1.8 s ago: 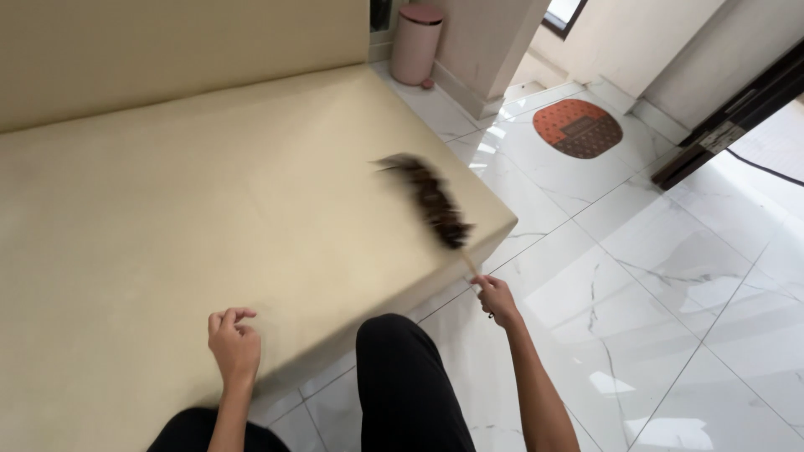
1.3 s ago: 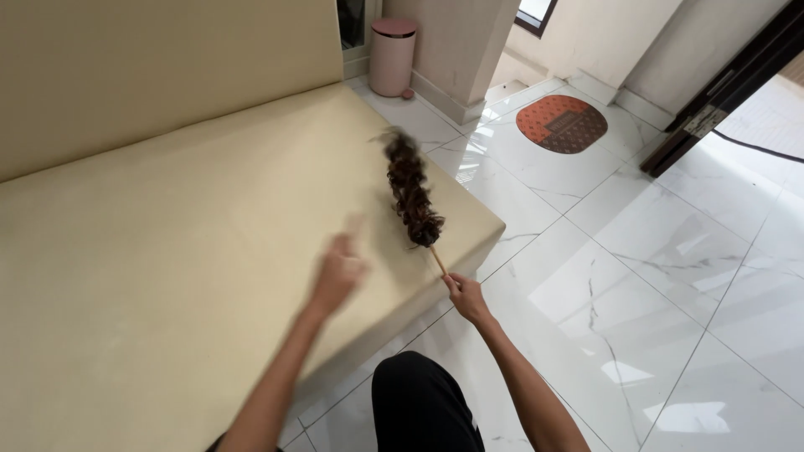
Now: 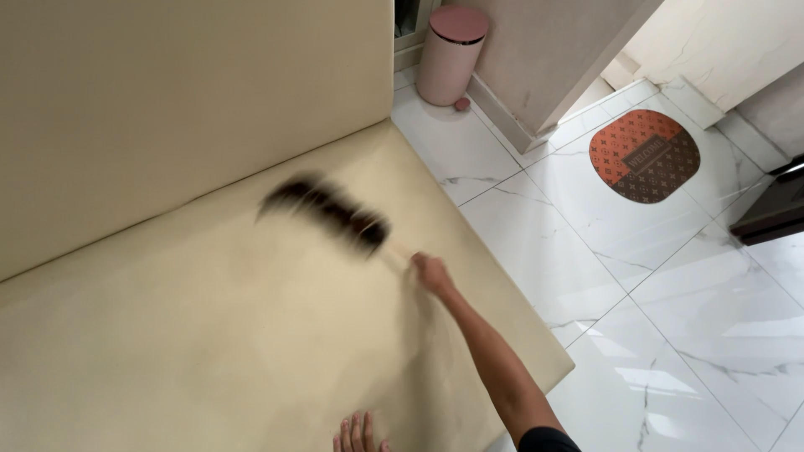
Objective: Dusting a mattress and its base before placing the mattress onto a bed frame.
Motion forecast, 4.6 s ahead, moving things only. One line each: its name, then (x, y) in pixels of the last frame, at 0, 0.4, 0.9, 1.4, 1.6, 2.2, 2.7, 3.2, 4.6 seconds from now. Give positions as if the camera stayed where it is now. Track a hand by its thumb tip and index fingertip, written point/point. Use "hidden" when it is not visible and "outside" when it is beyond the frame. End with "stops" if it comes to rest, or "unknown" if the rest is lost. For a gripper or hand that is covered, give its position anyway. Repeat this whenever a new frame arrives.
brown feather duster with wooden handle: (349, 222) (467, 208) (428, 172) (446, 196) (467, 217) (531, 278) (508, 277) (349, 192) (235, 228)
left hand: (384, 436)/(366, 412) (492, 370)/(484, 342) (476, 351)/(469, 341) (486, 347)/(478, 322) (485, 336)/(477, 311) (473, 362)/(461, 335) (461, 376)/(452, 362) (395, 364)/(374, 355) (230, 445)/(208, 428)
right hand: (417, 261)/(413, 258) (490, 231)/(494, 237) (441, 186)/(443, 183) (466, 211)/(471, 208) (494, 239)/(493, 239) (566, 350)/(561, 345) (549, 351)/(542, 338) (413, 218)/(409, 218) (315, 261)/(306, 257)

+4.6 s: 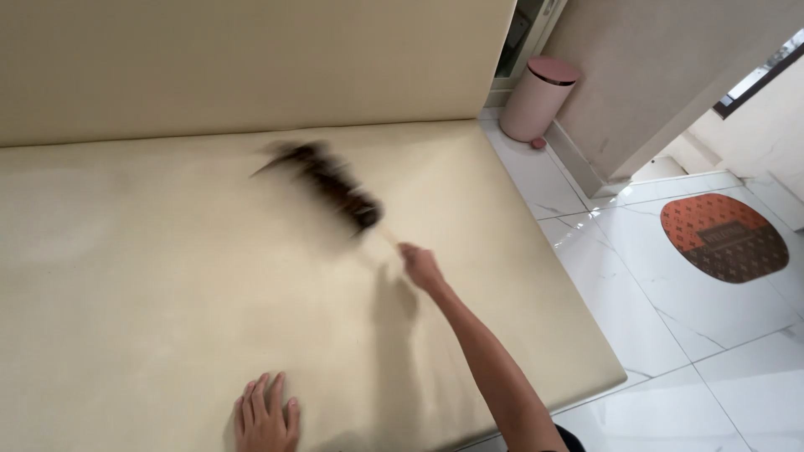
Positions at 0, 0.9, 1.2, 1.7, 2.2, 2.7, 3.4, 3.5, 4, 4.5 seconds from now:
brown feather duster with wooden handle: (348, 201) (240, 236) (144, 241) (41, 311) (186, 179) (376, 175) (496, 225) (616, 275) (617, 262) (647, 317)
left hand: (290, 401)/(277, 376) (305, 390)/(290, 367) (311, 383)/(292, 362) (313, 376)/(297, 357) (307, 377)/(292, 358) (313, 376)/(296, 352) (362, 380)/(342, 363) (412, 390)/(391, 365) (436, 402)/(414, 368) (437, 399)/(420, 369)
right hand: (408, 251)/(399, 246) (322, 250)/(319, 249) (240, 247)/(235, 244) (171, 284)/(164, 284) (248, 225)/(241, 228) (356, 235)/(350, 232) (519, 294)/(506, 293) (545, 295)/(536, 289) (648, 339)/(642, 343) (695, 389)/(692, 388)

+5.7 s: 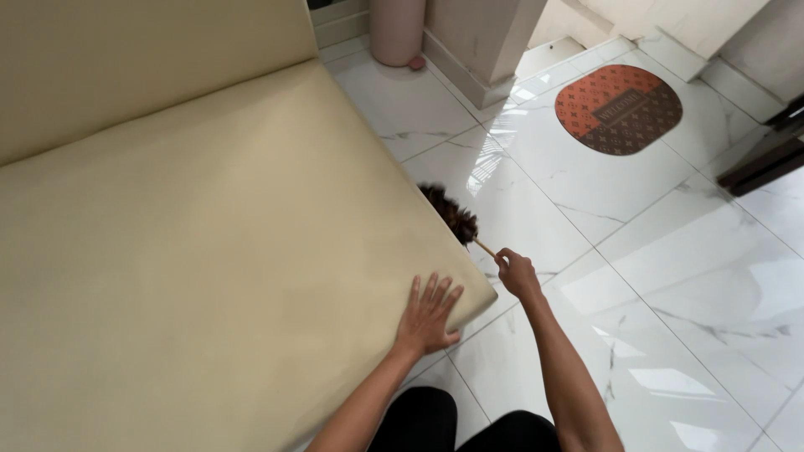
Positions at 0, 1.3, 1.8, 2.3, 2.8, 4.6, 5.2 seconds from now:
brown feather duster with wooden handle: (460, 222) (381, 136) (454, 251) (435, 375) (415, 387) (107, 346) (86, 269)
right hand: (492, 263)/(492, 263) (405, 164)/(408, 164) (486, 263)/(490, 264) (485, 385)/(488, 389) (457, 401)/(462, 403) (180, 369)/(186, 371) (134, 332)/(135, 325)

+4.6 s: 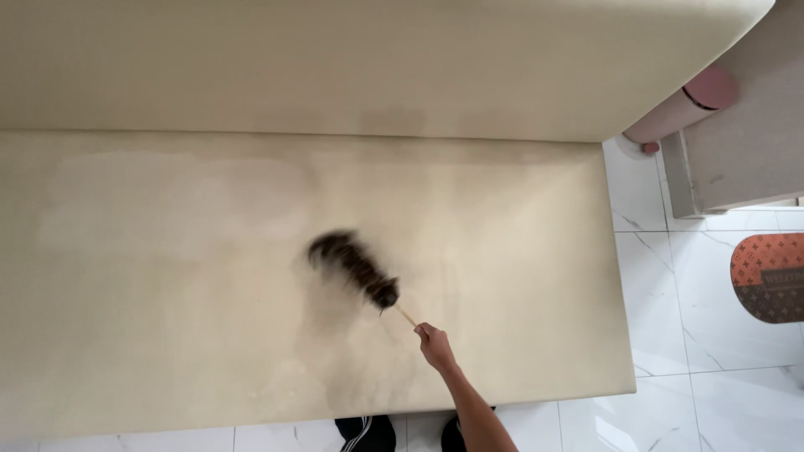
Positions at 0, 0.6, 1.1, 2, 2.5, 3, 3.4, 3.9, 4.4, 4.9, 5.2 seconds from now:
brown feather duster with wooden handle: (368, 277) (354, 197) (245, 235) (90, 353) (177, 336) (131, 122) outside (280, 73) outside (625, 340) (690, 306)
right hand: (417, 327)/(416, 328) (369, 265)/(367, 257) (319, 230)/(316, 229) (171, 311)/(173, 311) (234, 392)/(239, 391) (198, 262)/(212, 259) (246, 238)/(248, 226) (291, 285)/(288, 293) (650, 314)/(628, 312) (602, 441)/(590, 442) (673, 397)/(658, 398)

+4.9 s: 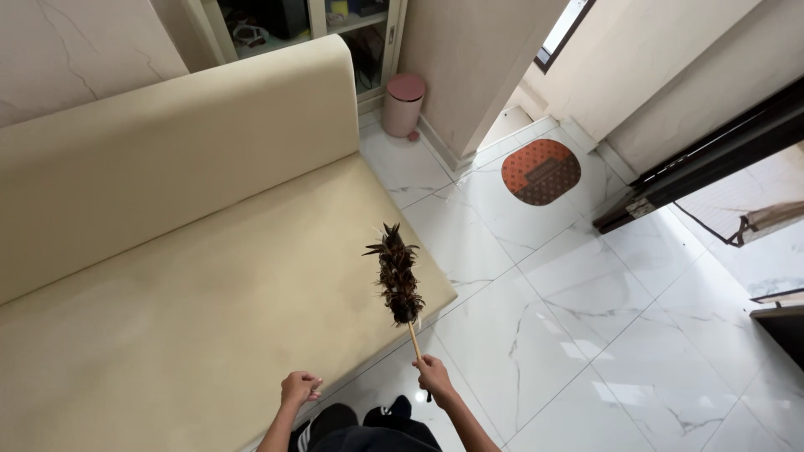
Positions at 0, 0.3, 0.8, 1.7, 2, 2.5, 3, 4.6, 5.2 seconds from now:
brown feather duster with wooden handle: (401, 291) (433, 247) (458, 227) (452, 181) (432, 174) (409, 156) (390, 162) (355, 350) outside
left hand: (324, 378)/(321, 380) (392, 339)/(383, 347) (434, 275)/(436, 276) (432, 204)/(432, 208) (417, 140)/(417, 143) (400, 101)/(402, 107) (408, 183)/(404, 183) (438, 380)/(427, 384) outside
right hand: (416, 359)/(413, 364) (451, 305)/(447, 311) (488, 269)/(485, 275) (485, 192)/(489, 197) (465, 181)/(473, 184) (441, 160)/(445, 163) (429, 145)/(431, 144) (367, 319)/(367, 318) outside

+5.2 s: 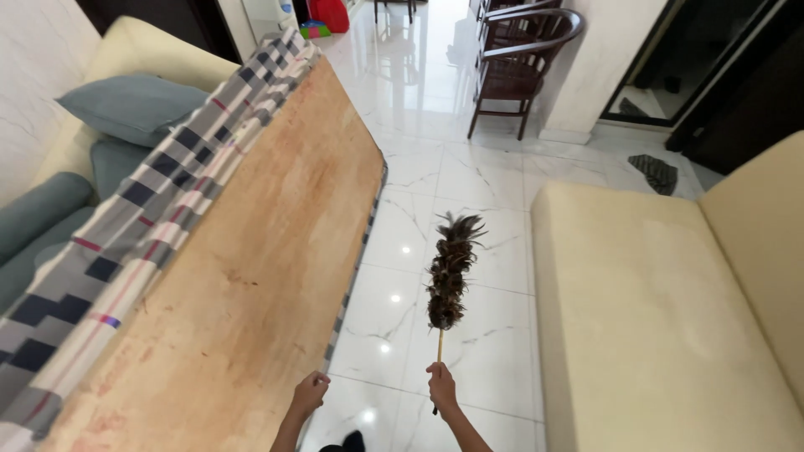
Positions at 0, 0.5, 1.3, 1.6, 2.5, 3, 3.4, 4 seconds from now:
brown feather duster with wooden handle: (447, 289) (378, 248) (386, 209) (387, 196) (403, 183) (396, 178) (422, 223) (430, 236)
left hand: (323, 378)/(326, 376) (305, 261)/(311, 263) (309, 206)/(283, 195) (330, 199)/(305, 195) (339, 207)/(315, 205) (356, 172)/(331, 171) (347, 173)/(322, 168) (349, 181)/(324, 176)
right hand: (434, 364)/(426, 373) (398, 287)/(393, 298) (378, 233)/(376, 234) (383, 220)/(380, 222) (397, 196)/(392, 200) (405, 209)/(403, 213) (425, 243)/(424, 245) (425, 253)/(422, 256)

